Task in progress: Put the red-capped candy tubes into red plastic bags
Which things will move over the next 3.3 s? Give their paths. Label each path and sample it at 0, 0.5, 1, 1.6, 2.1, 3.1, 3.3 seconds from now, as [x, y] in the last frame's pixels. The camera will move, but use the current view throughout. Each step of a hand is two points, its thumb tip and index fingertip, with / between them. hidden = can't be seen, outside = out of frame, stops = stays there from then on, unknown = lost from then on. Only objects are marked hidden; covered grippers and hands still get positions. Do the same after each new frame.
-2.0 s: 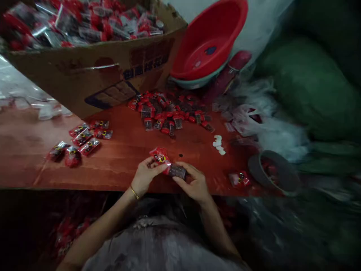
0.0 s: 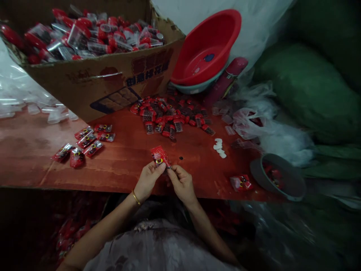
red plastic candy bag: [160, 157] [107, 146] [111, 145] stops
red-capped candy tube: [162, 160] [109, 146] [113, 145] stops
red-capped candy tube: hidden hidden [180, 149] [184, 158] [184, 158] [181, 176] [178, 177]
left hand: [166, 165]/[169, 164] [106, 144]/[115, 145] [166, 163]/[168, 156] [157, 160]/[161, 154] [160, 161]/[161, 162] [162, 158]/[162, 164] [164, 160]/[163, 164]
right hand: [168, 169]/[167, 174] [166, 144]/[167, 140] [178, 159]/[176, 149] [163, 163]/[165, 157] [166, 163]/[163, 170] [182, 182]/[178, 179] [179, 182]/[175, 179]

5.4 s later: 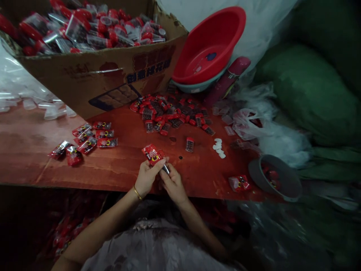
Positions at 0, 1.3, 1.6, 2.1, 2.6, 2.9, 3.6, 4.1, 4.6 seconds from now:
red plastic candy bag: [155, 157] [87, 154] [85, 158] stops
red-capped candy tube: [162, 164] [89, 153] [87, 157] stops
red-capped candy tube: [190, 145] [189, 144] [184, 151] [184, 153] [184, 153] [184, 153] [185, 155] [180, 173] [173, 177]
left hand: [164, 160]/[167, 160] [85, 146]/[102, 142] [162, 160]/[162, 152] [156, 156]/[158, 153] [162, 157]/[161, 155] [162, 157]/[160, 157] [160, 152]/[155, 157] [159, 154]/[159, 158] [159, 155]/[159, 159]

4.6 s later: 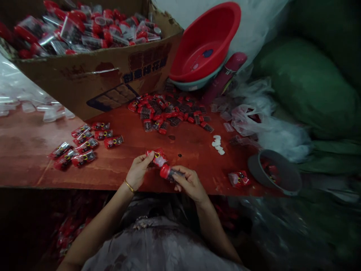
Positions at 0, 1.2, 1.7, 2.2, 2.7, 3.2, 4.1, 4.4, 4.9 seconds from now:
red plastic candy bag: [157, 158] [159, 159] [160, 160] [157, 158] [156, 157] [152, 156] [146, 157] [145, 158] [114, 148]
red-capped candy tube: [171, 174] [172, 174] [171, 171] [168, 164] [164, 163] [158, 161] [151, 161] [148, 160] [115, 149]
left hand: [157, 153]/[158, 157] [161, 160]/[162, 159] [162, 160]/[162, 158] [167, 165]/[162, 160] [166, 164]/[164, 162] [161, 160]/[161, 169] [158, 160]/[162, 164] [155, 163]/[157, 164] [124, 152]/[125, 152]
right hand: [172, 175]/[168, 172] [173, 174]/[169, 174] [173, 175]/[169, 172] [170, 167]/[166, 165] [166, 169]/[164, 167] [163, 168]/[162, 167] [156, 169]/[156, 166] [150, 169]/[157, 170] [130, 149]/[134, 139]

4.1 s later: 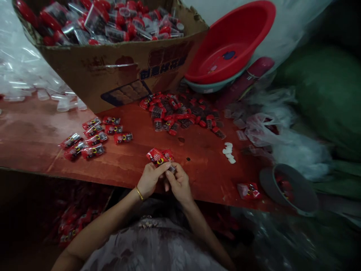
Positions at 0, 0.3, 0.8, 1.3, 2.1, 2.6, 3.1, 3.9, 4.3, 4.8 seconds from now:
red plastic candy bag: [157, 158] [156, 159] [124, 145] [121, 136] [125, 136] stops
red-capped candy tube: [163, 163] [159, 161] [125, 146] [123, 137] [127, 137] stops
red-capped candy tube: hidden hidden hidden [181, 136] [190, 147] [190, 147] [188, 145] [186, 176] [182, 173] [180, 171]
red-capped candy tube: hidden hidden hidden [201, 143] [206, 154] stops
left hand: [170, 163]/[172, 166] [167, 165]/[167, 165] [133, 150]/[134, 150] [116, 141]/[125, 138] [166, 155]/[168, 152] [170, 158]/[169, 158] [166, 149]/[160, 153] [170, 155]/[168, 160] [168, 155]/[167, 159] [173, 164]/[169, 158]
right hand: [166, 171]/[165, 168] [159, 169]/[166, 172] [139, 147]/[144, 137] [178, 145]/[175, 137] [174, 160]/[173, 155] [173, 156]/[168, 164] [180, 149]/[179, 147] [184, 178]/[181, 177] [179, 176]/[177, 175] [177, 173]/[175, 174]

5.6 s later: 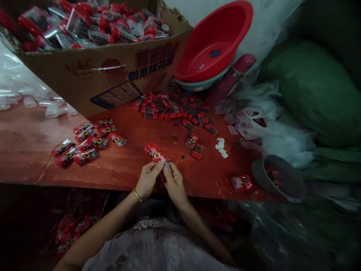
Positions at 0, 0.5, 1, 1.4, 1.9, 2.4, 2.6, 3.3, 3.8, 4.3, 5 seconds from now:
red plastic candy bag: [157, 154] [155, 156] [150, 156] [143, 158] [91, 149] [76, 155] stops
red-capped candy tube: [165, 163] [163, 165] [158, 160] [145, 160] [92, 149] [78, 155] stops
red plastic candy bag: hidden hidden [160, 155] [160, 155] [160, 155] [160, 155] [162, 157] [164, 152] [166, 150] [170, 152] [166, 155]
red-capped candy tube: [198, 151] [198, 151] [198, 151] [198, 151] [198, 151] [198, 151] [199, 154] [199, 154] [199, 154] [199, 154] [194, 162]
red bag with candy tube inside: [193, 141] [193, 141] [193, 141] [193, 141] [193, 139] [179, 150] [172, 141] [131, 148] stops
left hand: [163, 161]/[167, 164] [166, 162]/[167, 160] [160, 159]/[166, 160] [152, 162]/[159, 164] [89, 144]/[104, 140] [161, 160]/[161, 153] [160, 161]/[162, 156] [159, 152]/[162, 146] [165, 154]/[165, 159] [169, 154]/[164, 154] [165, 152]/[163, 154]
right hand: [165, 167]/[162, 170] [161, 169]/[159, 169] [161, 165]/[158, 163] [150, 166]/[157, 169] [189, 144]/[193, 136] [177, 156]/[180, 145] [169, 146]/[170, 137] [162, 153]/[162, 151] [171, 155]/[168, 158] [187, 156]/[179, 153] [195, 166]/[194, 160]

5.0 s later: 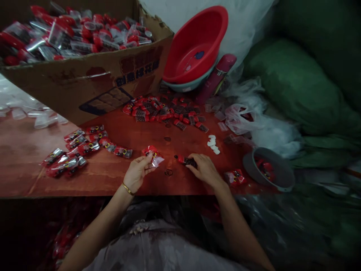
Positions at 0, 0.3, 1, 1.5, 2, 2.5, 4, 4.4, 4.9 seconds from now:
red plastic candy bag: [153, 157] [154, 158] [154, 164] [151, 160] [144, 159] [141, 158] [70, 163] [68, 177] [68, 177]
red-capped candy tube: [187, 161] [183, 163] [169, 175] [169, 169] [159, 165] [148, 163] [72, 162] [69, 176] [69, 176]
bunch of red-capped candy tubes: hidden hidden hidden hidden hidden hidden [174, 129] [178, 133] [179, 137]
left hand: [154, 154]/[153, 156] [155, 155]/[155, 160] [157, 159]/[157, 165] [163, 166]/[159, 160] [157, 161]/[156, 159] [153, 161]/[155, 161] [90, 158]/[92, 165] [148, 161]/[149, 156] [152, 163]/[156, 159]
right hand: [187, 164]/[186, 159] [181, 166]/[181, 158] [171, 180]/[168, 168] [167, 172]/[166, 160] [160, 171]/[161, 162] [155, 171]/[157, 167] [168, 144]/[165, 135] [177, 149]/[175, 140] [169, 165]/[166, 160]

